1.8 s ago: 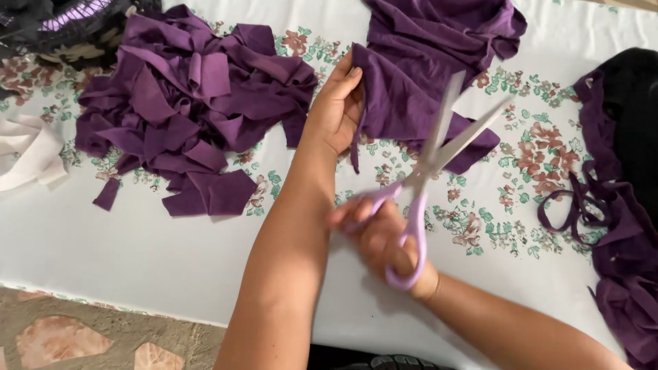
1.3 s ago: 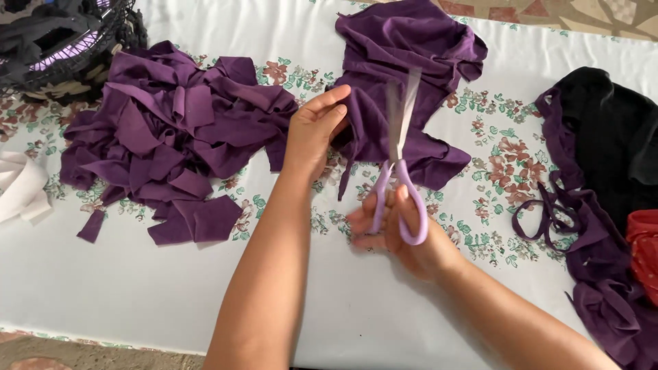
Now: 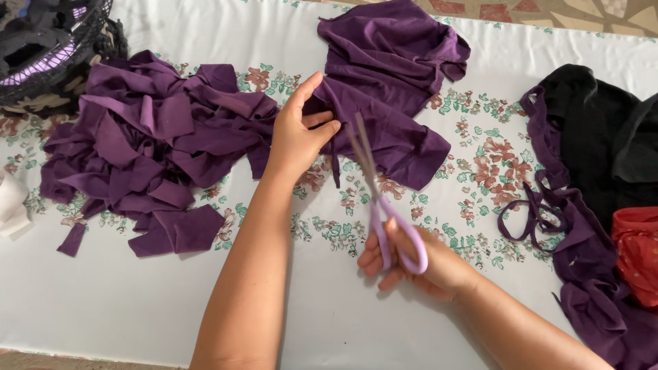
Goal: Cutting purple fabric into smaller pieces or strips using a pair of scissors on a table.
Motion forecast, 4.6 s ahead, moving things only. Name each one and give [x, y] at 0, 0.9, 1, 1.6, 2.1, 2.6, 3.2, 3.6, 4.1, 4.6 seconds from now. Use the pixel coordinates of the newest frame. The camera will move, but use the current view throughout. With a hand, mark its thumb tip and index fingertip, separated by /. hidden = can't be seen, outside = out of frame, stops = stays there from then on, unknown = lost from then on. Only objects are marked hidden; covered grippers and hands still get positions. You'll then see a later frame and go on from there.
scissors with lilac handles: [378, 201] [365, 220] [366, 216] [369, 216] [365, 214] [372, 211] [366, 215] stops
left hand: [338, 125]/[319, 73] [337, 136]/[327, 75] [341, 137]/[331, 74] [345, 154]/[337, 76] [342, 172]/[333, 98] [351, 187]/[337, 97] [336, 141]/[337, 109] [345, 158]/[335, 98] [340, 174]/[326, 90] [331, 141]/[325, 95]
right hand: [395, 217]/[368, 244] [379, 241]/[354, 266] [378, 238]/[356, 264] [377, 246]/[362, 266] [371, 245]/[368, 268] [377, 241]/[369, 263] [368, 248]/[369, 268] [371, 245]/[374, 270] stops

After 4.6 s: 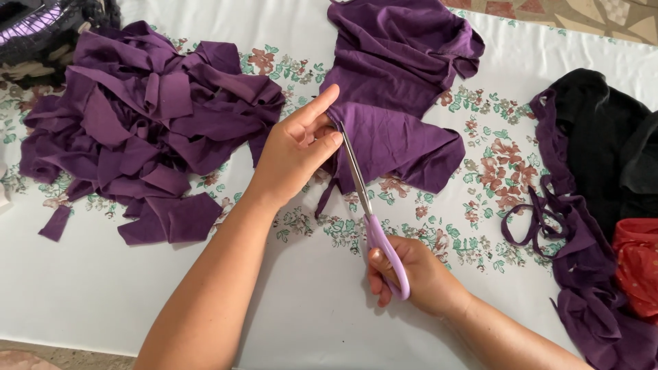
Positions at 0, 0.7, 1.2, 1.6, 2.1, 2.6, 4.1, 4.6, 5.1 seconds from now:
scissors with lilac handles: [370, 217] [371, 218] [376, 214] [376, 214] [378, 214] [384, 208] [374, 215] [376, 212] [380, 212]
left hand: [338, 137]/[334, 87] [344, 162]/[326, 72] [340, 168]/[339, 89] [340, 163]/[333, 90] [352, 165]/[338, 77] [364, 181]/[356, 83] [349, 148]/[339, 88] [357, 158]/[346, 88] [359, 168]/[349, 93]
right hand: [372, 250]/[373, 270] [373, 251]/[379, 276] [380, 246]/[383, 268] [380, 247]/[382, 267] [380, 248]/[383, 268] [394, 244]/[383, 264] [375, 248]/[378, 270] [376, 245]/[379, 268] [388, 247]/[383, 268]

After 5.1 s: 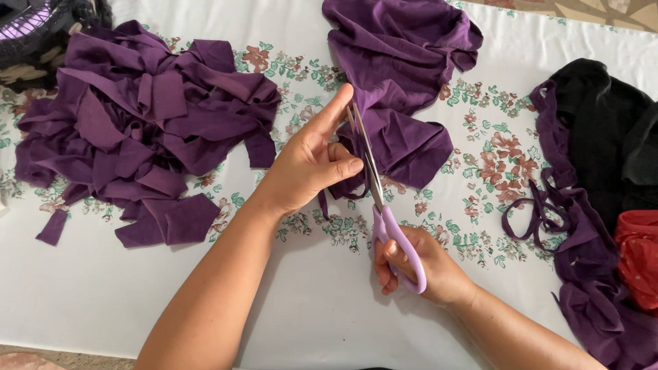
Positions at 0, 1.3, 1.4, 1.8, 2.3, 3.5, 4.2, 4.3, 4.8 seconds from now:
scissors with lilac handles: [381, 209] [462, 151] [478, 155] [558, 117] [504, 155] [533, 132] [556, 132] [565, 130] [544, 129]
large purple fabric piece: [399, 95] [381, 98] [381, 96] [381, 96] [387, 95] [378, 117] [377, 107] stops
thin purple fabric strip: hidden hidden [380, 218] [414, 219] [435, 198] hidden [483, 251] stops
left hand: [359, 164]/[349, 88] [340, 209]/[344, 195] [395, 220]/[382, 211] [309, 122]/[279, 105] [321, 128]/[323, 134] [290, 112]/[337, 114] [310, 119]/[339, 118] [318, 111]/[332, 109] [343, 138]/[353, 125]
right hand: [390, 244]/[385, 265] [428, 182]/[439, 168] [420, 204]/[425, 182] [540, 153]/[549, 151] [444, 175]/[440, 174] [471, 165]/[487, 151] [486, 155]/[500, 152] [493, 154]/[508, 153] [480, 158]/[496, 151]

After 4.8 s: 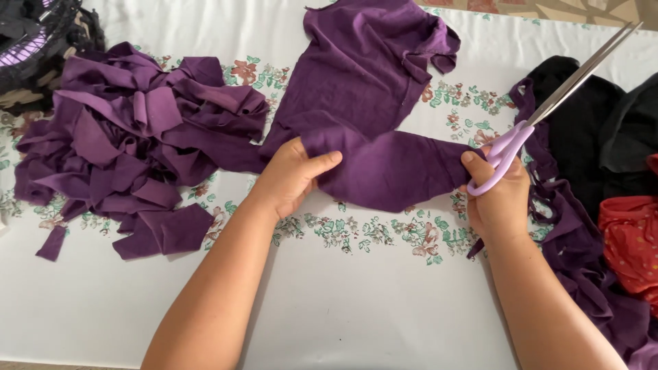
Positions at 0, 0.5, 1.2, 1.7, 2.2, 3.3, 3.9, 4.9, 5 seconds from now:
scissors with lilac handles: [528, 124] [523, 126] [494, 126] [429, 147] [374, 228] [376, 224] [379, 227] [384, 221] [385, 226]
large purple fabric piece: [365, 108] [363, 105] [363, 105] [357, 108] [362, 92] [358, 87] [359, 85] [357, 84] [356, 90]
left hand: [332, 143]/[341, 130] [326, 130]/[348, 141] [341, 164]/[344, 125] [326, 178]/[345, 177] [332, 156]/[327, 104] [339, 156]/[324, 94] [334, 171]/[323, 91] [360, 172]/[314, 80] [359, 177]/[316, 81]
right hand: [468, 156]/[484, 149] [466, 156]/[481, 150] [454, 156]/[468, 144] [418, 179]/[410, 178] [402, 255]/[369, 266] [391, 255]/[377, 276] [397, 258]/[378, 280] [394, 255]/[385, 276] [391, 256]/[389, 279]

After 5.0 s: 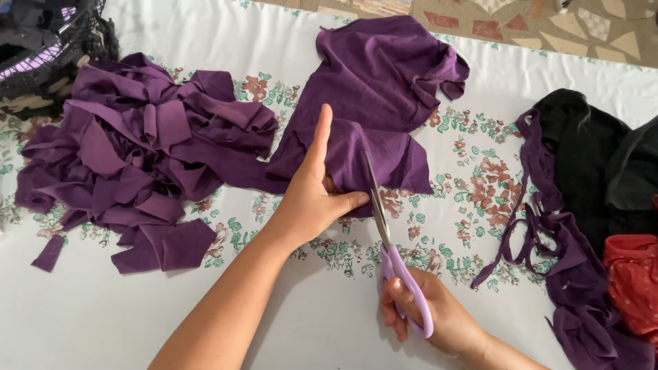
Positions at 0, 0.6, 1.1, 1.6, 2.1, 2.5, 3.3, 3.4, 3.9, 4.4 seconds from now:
left hand: [364, 197]/[328, 102] [362, 185]/[340, 107] [361, 181]/[337, 109] [353, 171]/[338, 114] [366, 200]/[340, 113] [365, 208]/[343, 112] [352, 178]/[311, 95] [356, 187]/[317, 99] [362, 207]/[332, 105] [367, 187]/[333, 104]

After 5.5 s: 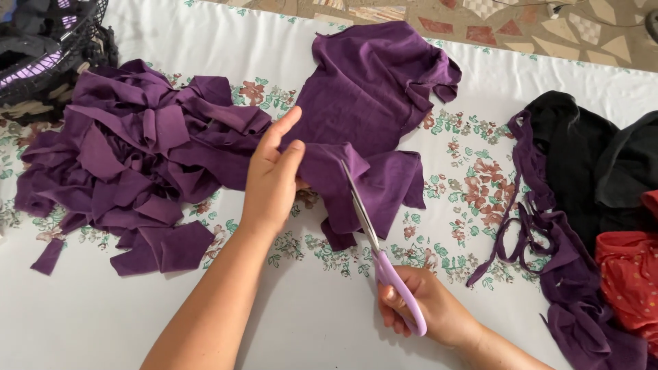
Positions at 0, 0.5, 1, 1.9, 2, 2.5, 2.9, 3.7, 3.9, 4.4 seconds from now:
scissors with lilac handles: [377, 252] [384, 252] [380, 255] [386, 247] [375, 260] [375, 251] [383, 249] [388, 251] [385, 255] [388, 242]
left hand: [303, 148]/[298, 110] [355, 187]/[302, 106] [344, 172]/[299, 105] [288, 147]/[288, 129] [317, 163]/[321, 158] [292, 136]/[335, 149] [319, 168]/[323, 189] [357, 198]/[359, 185] [358, 201]/[357, 184] [372, 232]/[375, 187]
right hand: [384, 285]/[390, 305] [394, 286]/[388, 308] [381, 285]/[386, 306] [384, 281]/[389, 298] [380, 294]/[387, 306] [378, 290]/[383, 305] [388, 284]/[394, 302] [394, 282]/[395, 304] [395, 284]/[390, 308] [402, 275]/[387, 296]

